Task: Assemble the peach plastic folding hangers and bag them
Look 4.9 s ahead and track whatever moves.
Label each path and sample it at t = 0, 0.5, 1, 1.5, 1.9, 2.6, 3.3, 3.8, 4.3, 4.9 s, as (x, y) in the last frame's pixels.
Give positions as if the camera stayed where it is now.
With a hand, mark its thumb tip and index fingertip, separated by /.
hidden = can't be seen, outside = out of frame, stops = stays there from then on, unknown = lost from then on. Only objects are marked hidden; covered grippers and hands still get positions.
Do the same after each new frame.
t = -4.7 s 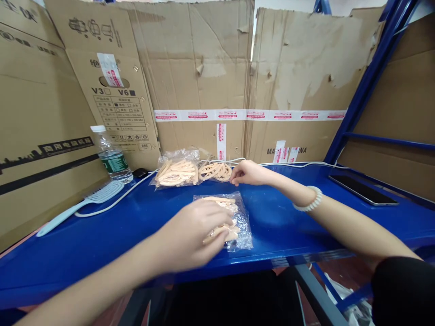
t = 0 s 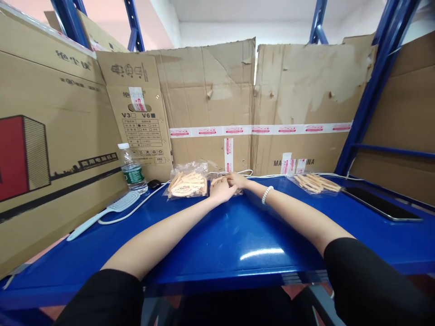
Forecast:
empty clear plastic bag: hidden (241, 214) (240, 212) (241, 212) (241, 212) (241, 211) (238, 209) (230, 211) (229, 214) (232, 215)
peach folding hanger: hidden hidden (240, 199) (230, 200) (230, 200) (233, 201) (244, 192) (271, 189) (262, 190) (262, 190)
bunch of peach folding hangers: (228, 186) (244, 209) (246, 212) (241, 216) (241, 216) (241, 216) (241, 216) (241, 216) (235, 218) (234, 217)
left hand: (238, 184)/(228, 180) (231, 218)/(239, 205) (217, 200)/(215, 197) (222, 209)/(213, 215) (219, 211)/(214, 215) (219, 212)/(215, 215) (214, 212)/(210, 215) (206, 217)/(198, 219) stops
right hand: (223, 185)/(222, 181) (242, 196)/(243, 204) unknown

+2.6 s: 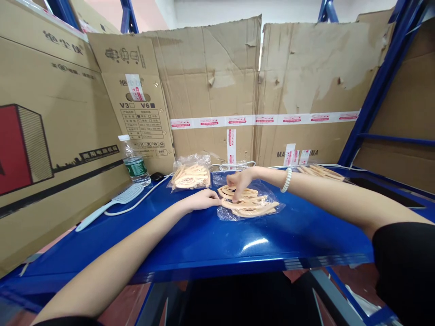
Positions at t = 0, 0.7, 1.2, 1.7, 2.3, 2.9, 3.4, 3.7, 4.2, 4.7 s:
empty clear plastic bag: (245, 201) (242, 199) (234, 201) (233, 204) (235, 205) (236, 205) (235, 203) stops
peach folding hanger: (237, 192) (249, 182) (275, 179) (269, 179) stops
bunch of peach folding hangers: (248, 206) (248, 206) (248, 206) (243, 207) (240, 206) (240, 209) (242, 202) (270, 168) (275, 180) (283, 180)
left hand: (223, 202)/(218, 206) (218, 203)/(213, 206) (210, 207)/(202, 209) (211, 207)/(205, 210) (210, 207)/(204, 209) (220, 202)/(209, 206) (218, 199)/(213, 201) (217, 202)/(215, 195) (215, 201)/(214, 197) (214, 193)/(212, 187)
right hand: (238, 204)/(229, 189) (253, 181)/(236, 172) (275, 179)/(262, 172) (233, 213)/(225, 200) (244, 217)/(220, 195) (247, 224)/(223, 199) (248, 217)/(228, 195) (264, 178)/(257, 165) (255, 175)/(252, 163) (249, 178)/(245, 180)

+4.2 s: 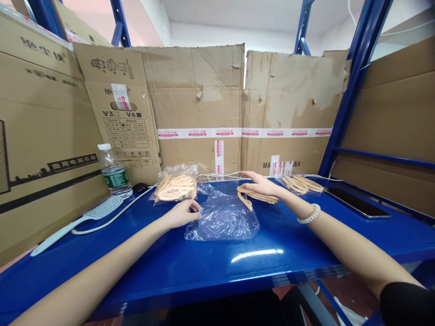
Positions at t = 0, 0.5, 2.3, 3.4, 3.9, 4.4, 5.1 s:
empty clear plastic bag: (222, 215) (219, 214) hidden (183, 165) stops
bunch of peach folding hangers: (260, 192) (265, 192) (265, 192) (224, 186) stops
peach folding hanger: hidden hidden hidden hidden (249, 192) (248, 194) (232, 200)
left hand: (200, 214)/(199, 210) (200, 206)/(197, 200) unknown
right hand: (241, 187)/(239, 174) (234, 190)/(230, 193) (259, 159)/(254, 167) (223, 193)/(219, 180) (245, 204)/(246, 187) (256, 197)/(253, 196) (241, 203)/(233, 187)

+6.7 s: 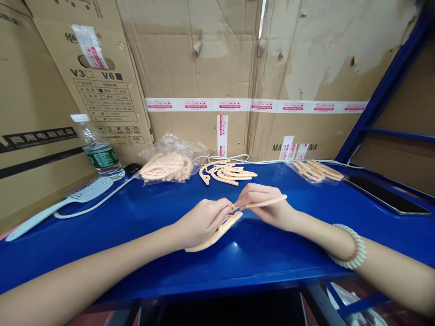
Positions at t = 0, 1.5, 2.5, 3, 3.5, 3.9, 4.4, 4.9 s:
peach folding hanger: (216, 231) (207, 214) (212, 215) (218, 209) (216, 196) (215, 198) (209, 199) (210, 199)
small peach hanger end piece: (264, 202) (269, 195) stops
curved peach hanger arm: hidden (220, 210) (223, 203) (234, 196) (253, 190) (257, 189) (271, 173) (260, 195)
left hand: (232, 209)/(232, 219) (220, 188)/(225, 188) (207, 183)/(217, 183) (225, 192)/(224, 195) (220, 186)/(216, 187) (221, 186)/(218, 190) (210, 186)/(211, 191) (210, 186)/(212, 190)
right hand: (245, 205)/(237, 212) (268, 199)/(263, 186) (227, 232)/(225, 228) (230, 220)/(231, 221) (238, 203)/(239, 207) (240, 206)/(241, 215) (256, 189)/(254, 188) (264, 211)/(259, 212)

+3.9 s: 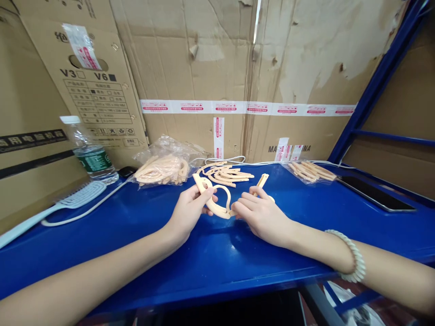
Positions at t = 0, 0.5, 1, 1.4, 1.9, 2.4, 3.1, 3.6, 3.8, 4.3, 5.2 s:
peach folding hanger: (213, 201) (206, 202) (208, 201) (207, 202) (208, 202) (209, 202) (211, 211) (212, 202) (210, 203) (209, 202) (214, 218)
small peach hanger end piece: (268, 198) (268, 198) (268, 198) (265, 187) (270, 187) (275, 187) (268, 189) stops
curved peach hanger arm: (254, 190) (268, 174) (258, 196) (258, 198) (258, 193) (260, 188) stops
small peach hanger end piece: hidden hidden hidden hidden hidden hidden hidden hidden hidden (245, 207) (255, 226)
peach hanger hook: hidden hidden hidden hidden hidden hidden (219, 206) (223, 209) (221, 209) (213, 228) (211, 241)
left hand: (219, 188)/(216, 192) (207, 188)/(208, 193) (207, 189)/(210, 193) (207, 189)/(211, 192) (208, 189)/(211, 192) (210, 189)/(210, 193) (222, 195)/(220, 198) (223, 194)/(225, 191) (222, 194)/(224, 195) (216, 195)/(225, 185) (215, 210)/(219, 215)
right hand: (238, 208)/(239, 217) (253, 191)/(251, 189) (262, 212)/(256, 213) (271, 203)/(267, 201) (257, 212)/(257, 205) (272, 198)/(269, 193) (232, 226)/(220, 226) (237, 219)/(225, 211) (236, 212)/(223, 192) (240, 196)/(237, 188) (230, 209)/(234, 223)

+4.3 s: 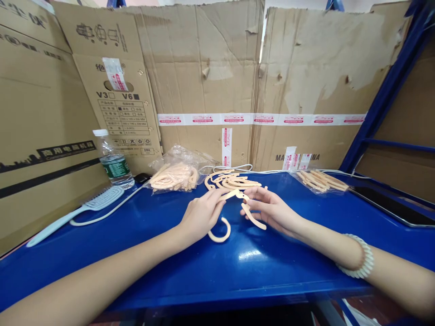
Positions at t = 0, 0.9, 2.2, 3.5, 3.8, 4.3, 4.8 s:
peach folding hanger: (217, 208) (222, 224) (209, 218) (227, 218) (217, 225) (215, 217) (225, 210)
small peach hanger end piece: (253, 215) (263, 234) (276, 195) (270, 195) stops
peach hanger hook: (222, 234) (219, 247) (221, 218) (252, 215) (250, 217) (252, 221) (242, 203)
left hand: (224, 201)/(233, 193) (223, 216)/(227, 221) (219, 192)/(216, 199) (238, 234)/(238, 234) (241, 241)/(233, 244) (240, 236)/(233, 240) (230, 225)/(232, 229)
right hand: (248, 204)/(244, 195) (238, 215)/(242, 230) (284, 194)/(276, 200) (242, 242)/(246, 236) (242, 249)/(245, 241) (241, 234)/(244, 235) (246, 215)/(242, 216)

